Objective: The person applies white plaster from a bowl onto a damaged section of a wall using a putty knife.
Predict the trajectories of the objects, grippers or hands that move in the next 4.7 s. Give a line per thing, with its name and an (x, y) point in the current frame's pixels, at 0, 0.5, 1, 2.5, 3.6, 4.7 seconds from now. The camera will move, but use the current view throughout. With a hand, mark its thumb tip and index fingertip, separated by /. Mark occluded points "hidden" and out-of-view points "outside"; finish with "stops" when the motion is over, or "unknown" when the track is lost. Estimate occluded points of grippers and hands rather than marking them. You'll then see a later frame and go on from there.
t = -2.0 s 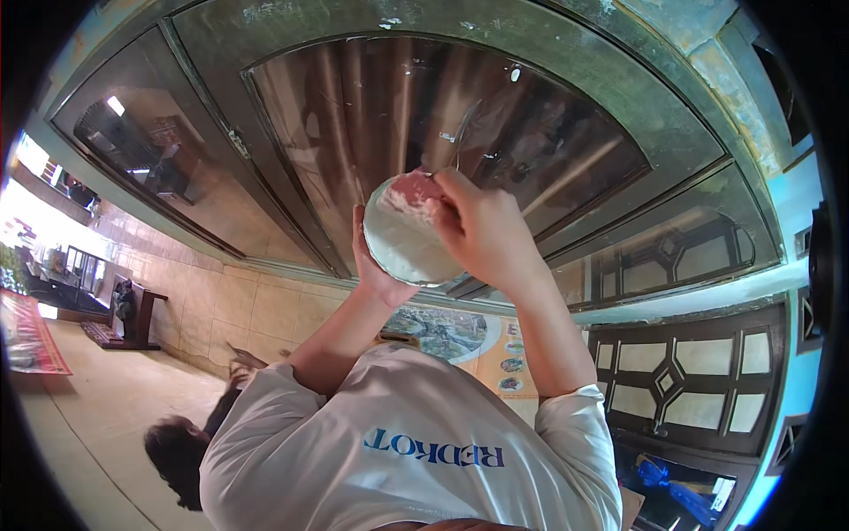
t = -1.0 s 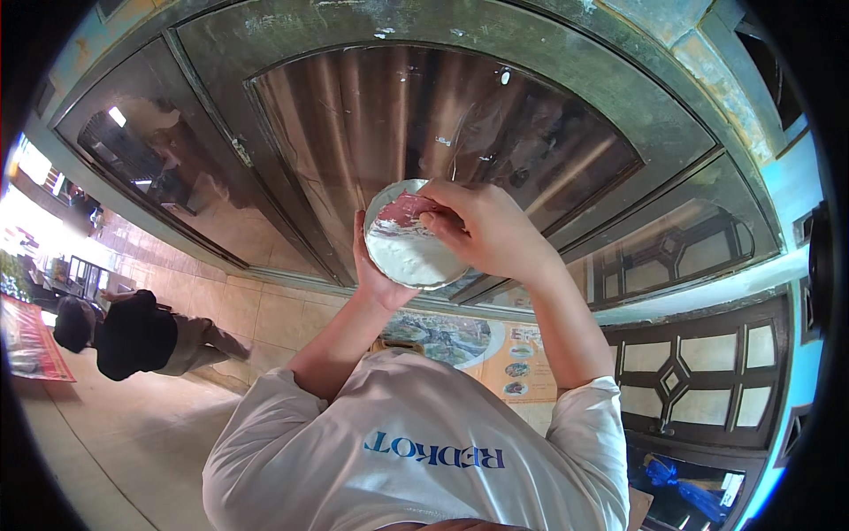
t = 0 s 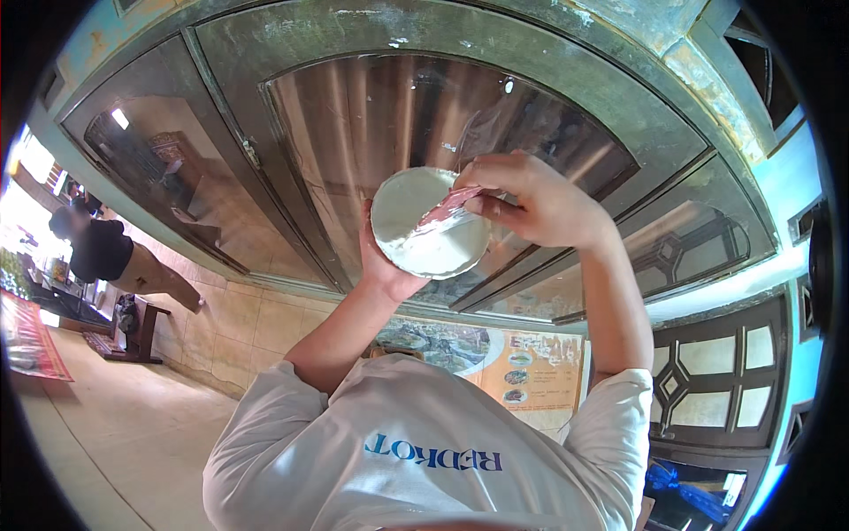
round bowl of white plaster: (430, 223) (442, 242) (432, 236) (415, 238) (414, 241) (409, 246)
red plastic putty scraper: (443, 211) (478, 243) (446, 239) (412, 216) (427, 238) (421, 248)
left hand: (367, 199)/(422, 181) (369, 209)/(436, 190) (360, 209)/(422, 188) (353, 213)/(404, 191) (351, 218)/(400, 199) (344, 223)/(400, 199)
right hand: (476, 205)/(459, 195) (502, 228)/(493, 227) (474, 236)/(464, 227) (440, 219)/(438, 200) (451, 234)/(440, 225) (425, 265)/(424, 236)

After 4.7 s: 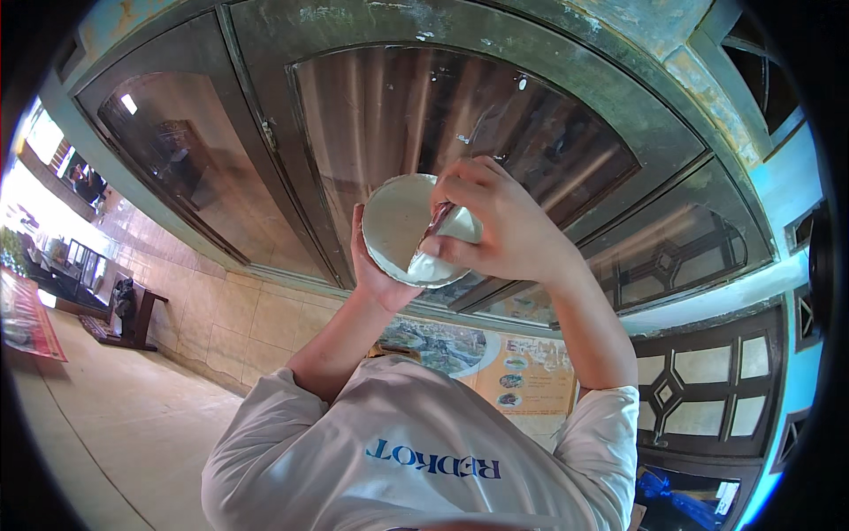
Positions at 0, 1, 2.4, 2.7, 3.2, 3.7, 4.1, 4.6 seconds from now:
round bowl of white plaster: (421, 231) (423, 229) (438, 246) (430, 235) (432, 234) (428, 231) (427, 228) (417, 222)
red plastic putty scraper: (436, 226) (455, 225) (452, 231) (447, 205) (444, 186) (421, 193) (421, 194) (411, 189)
left hand: (358, 205)/(414, 185) (356, 205)/(413, 182) (381, 210)/(441, 190) (372, 207)/(425, 187) (367, 207)/(421, 184) (364, 204)/(416, 184) (364, 202)/(419, 184) (358, 201)/(406, 180)
right hand: (439, 242)/(440, 215) (447, 233)/(456, 203) (449, 248)/(436, 218) (460, 220)/(451, 163) (473, 184)/(466, 153) (456, 192)/(449, 169) (459, 196)/(444, 171) (449, 188)/(437, 167)

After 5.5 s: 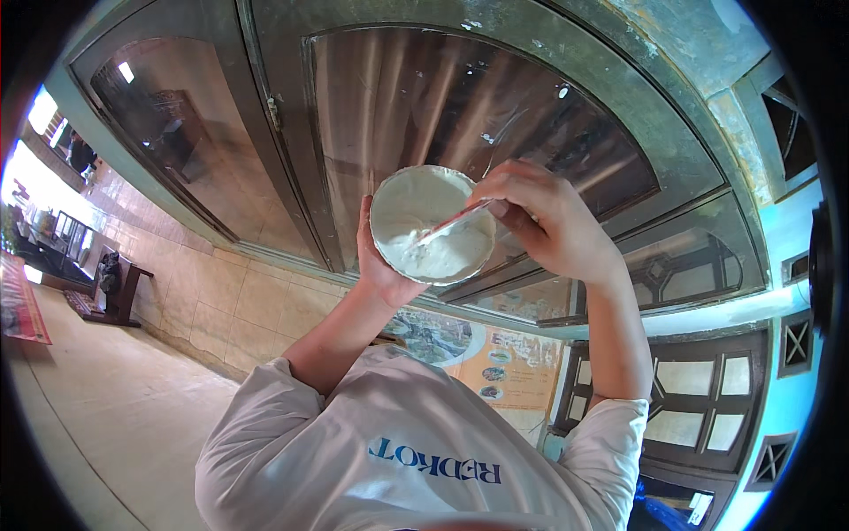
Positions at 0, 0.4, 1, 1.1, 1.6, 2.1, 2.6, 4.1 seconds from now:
red plastic putty scraper: (454, 220) (469, 228) (464, 238) (466, 239) (446, 208) (459, 205) (450, 202) (453, 182)
right hand: (496, 206)/(477, 189) (520, 209)/(490, 201) (506, 223)/(479, 215) (504, 226)/(478, 215) (479, 209)/(474, 187) (484, 214)/(480, 193) (478, 205)/(474, 183) (476, 191)/(478, 172)

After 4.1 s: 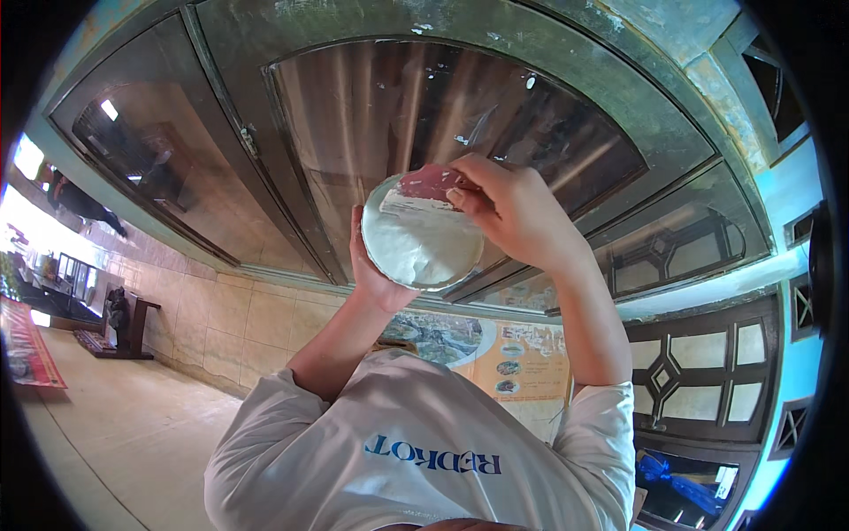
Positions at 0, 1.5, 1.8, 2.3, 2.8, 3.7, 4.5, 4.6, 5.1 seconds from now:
round bowl of white plaster: (422, 231) (419, 239) (417, 237) (419, 239) (420, 244) (422, 248) stops
red plastic putty scraper: (428, 191) (425, 199) (431, 199) (437, 249) (413, 226) (421, 219) (428, 226) (431, 224) (416, 227)
left hand: (356, 205)/(410, 181) (357, 216)/(405, 193) (352, 215)/(402, 188) (350, 215)/(407, 193) (352, 219)/(412, 200) (355, 219)/(411, 201) unknown
right hand: (452, 197)/(453, 177) (440, 204)/(456, 194) (454, 200)/(458, 182) (469, 238)/(456, 224) (439, 221)/(434, 204) (446, 223)/(443, 196) (467, 239)/(451, 212) (463, 243)/(447, 207) (434, 219)/(438, 205)

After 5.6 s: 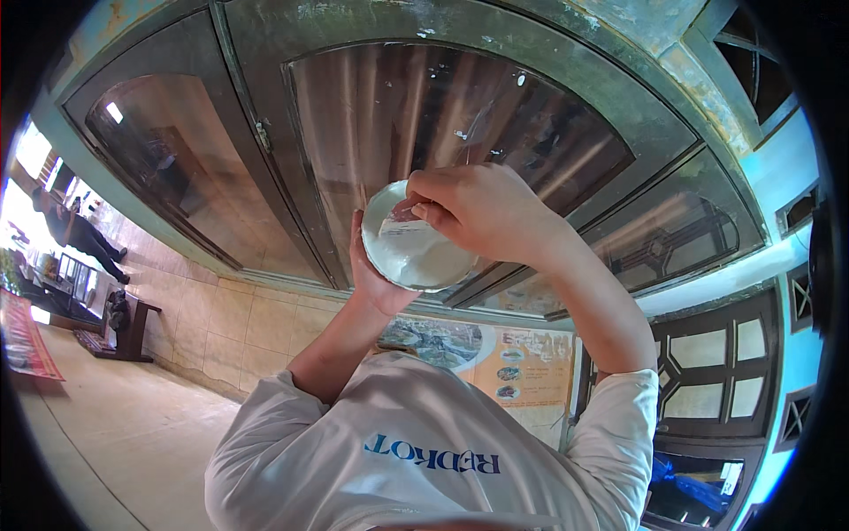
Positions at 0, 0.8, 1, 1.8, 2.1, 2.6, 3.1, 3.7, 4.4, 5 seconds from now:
red plastic putty scraper: (407, 216) (406, 214) (407, 218) (438, 246) (444, 224) (455, 229) (460, 230) (454, 230) (436, 236) (424, 229)
right hand: (425, 208)/(427, 199) (426, 211)/(424, 198) (423, 213)/(419, 198) (471, 234)/(453, 228) (467, 241)/(457, 227) (470, 236)/(459, 229) (479, 234)/(469, 225) (466, 235)/(461, 227) (450, 234)/(441, 225) (440, 229)/(429, 218)

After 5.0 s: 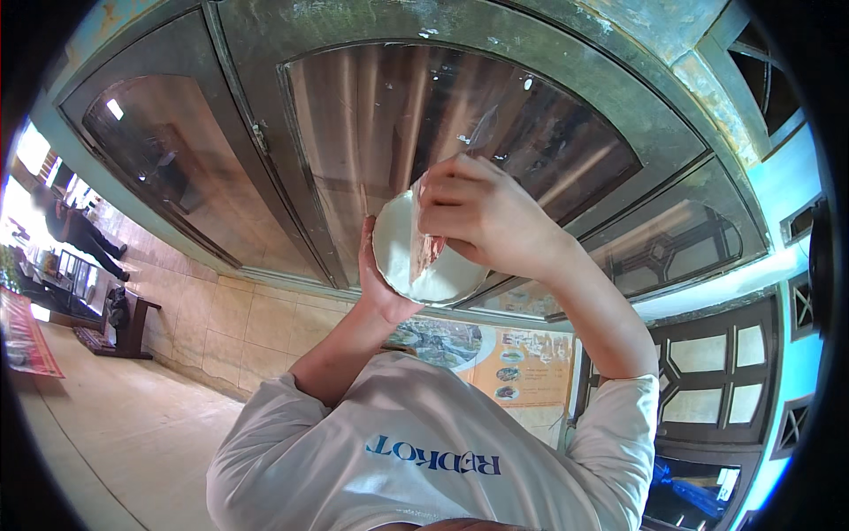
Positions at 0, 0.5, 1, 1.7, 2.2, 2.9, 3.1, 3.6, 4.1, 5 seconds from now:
round bowl of white plaster: (430, 246) (431, 247) (432, 245) (430, 245) (425, 243) (422, 245) (424, 239) (433, 219) (431, 210) (429, 226)
red plastic putty scraper: (426, 239) (423, 253) (429, 243) (418, 213) (417, 214) (412, 249) (415, 237) (450, 167) (429, 166) (425, 218)
left hand: (369, 214)/(424, 194) (373, 215)/(422, 196) (371, 214)/(427, 191) (366, 215)/(420, 196) (361, 218)/(410, 197) (362, 219)/(415, 202) (366, 214)/(415, 197) (368, 190)/(419, 165) (364, 181)/(417, 154) (364, 199)/(419, 179)
right hand: (442, 238)/(431, 228) (439, 247)/(431, 239) (457, 235)/(443, 223) (447, 214)/(414, 187) (447, 218)/(413, 191) (442, 248)/(408, 233) (446, 241)/(408, 219) (468, 167)/(445, 134) (452, 167)/(428, 138) (461, 221)/(440, 204)

